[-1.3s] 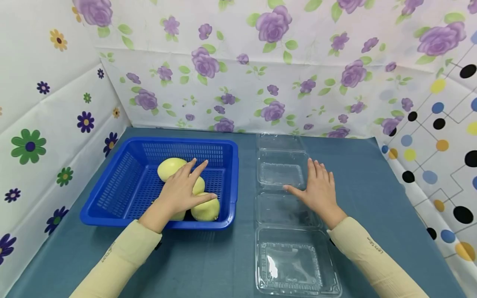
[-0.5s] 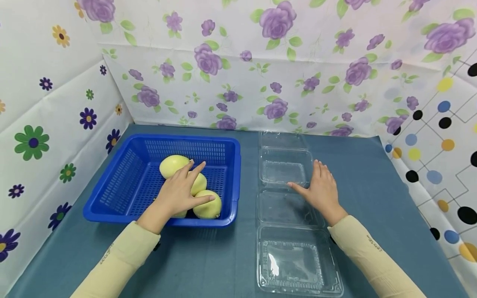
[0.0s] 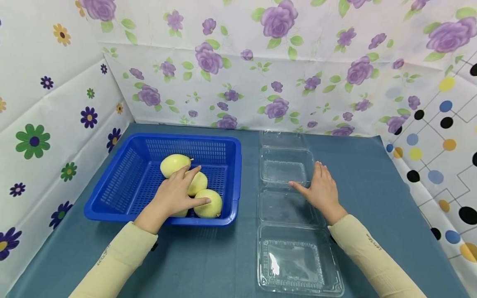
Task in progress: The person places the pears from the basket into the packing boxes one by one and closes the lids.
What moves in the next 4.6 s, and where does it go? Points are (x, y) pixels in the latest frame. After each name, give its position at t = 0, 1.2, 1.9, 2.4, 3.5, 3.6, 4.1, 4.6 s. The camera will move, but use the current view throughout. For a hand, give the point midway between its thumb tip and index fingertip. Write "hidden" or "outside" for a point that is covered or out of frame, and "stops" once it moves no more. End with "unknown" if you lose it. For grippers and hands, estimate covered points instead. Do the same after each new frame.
left hand: (203, 181) (194, 186) (188, 190) (184, 193) (181, 194) (182, 194) (181, 194) (180, 198)

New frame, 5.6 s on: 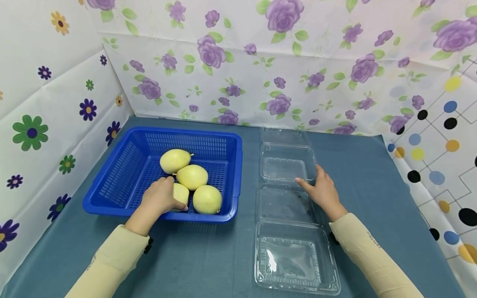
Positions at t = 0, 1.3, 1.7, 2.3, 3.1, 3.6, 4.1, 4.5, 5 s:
pale yellow pear: (176, 195) (176, 192) (177, 190) (180, 189) (185, 186) (190, 184) (190, 180) (190, 178) (196, 173)
left hand: (179, 194) (178, 189) (180, 188) (183, 188) (188, 185) (192, 181) (192, 178) (191, 176) (198, 171)

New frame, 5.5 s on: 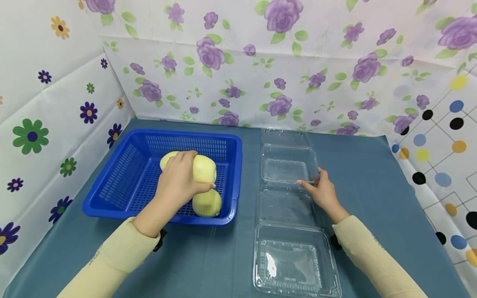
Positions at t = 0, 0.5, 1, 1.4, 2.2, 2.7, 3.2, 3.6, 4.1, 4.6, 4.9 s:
pale yellow pear: (201, 170) (210, 171) (221, 171) (229, 169) (243, 167) (252, 165) (262, 164) (268, 161) (278, 160) (281, 158) (286, 155)
left hand: (203, 168) (212, 170) (224, 171) (232, 169) (245, 167) (254, 166) (263, 165) (269, 163) (278, 161) (282, 157) (286, 155)

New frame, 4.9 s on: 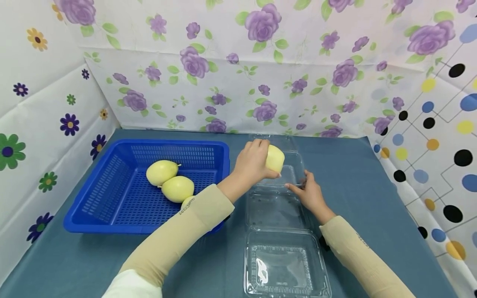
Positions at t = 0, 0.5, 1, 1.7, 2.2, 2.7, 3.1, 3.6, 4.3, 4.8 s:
pale yellow pear: (271, 159) (278, 158) (283, 158) (287, 158) (281, 159) (279, 161) (279, 165) (278, 170) (282, 172) (283, 173)
left hand: (271, 159) (278, 157) (283, 158) (287, 157) (282, 158) (280, 159) (279, 164) (279, 167) stops

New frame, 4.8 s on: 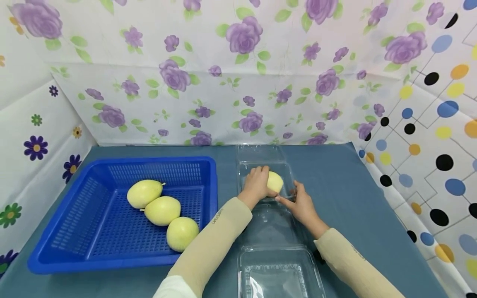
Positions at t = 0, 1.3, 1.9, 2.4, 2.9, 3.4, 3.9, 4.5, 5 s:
left hand: (270, 179) (269, 176) (269, 172) (270, 171) (269, 171) (266, 168) (261, 160) (258, 153) (248, 149)

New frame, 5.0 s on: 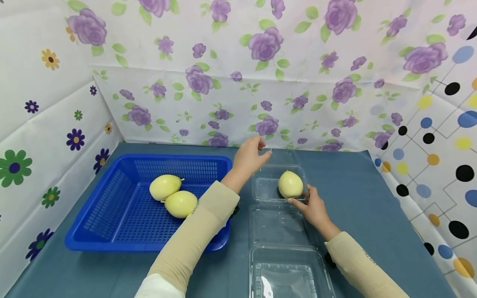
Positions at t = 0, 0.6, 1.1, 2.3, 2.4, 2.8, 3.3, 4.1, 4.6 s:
left hand: (264, 150) (253, 148) (244, 148) (218, 152) (216, 152) (208, 155) (198, 158) (188, 164) (180, 167)

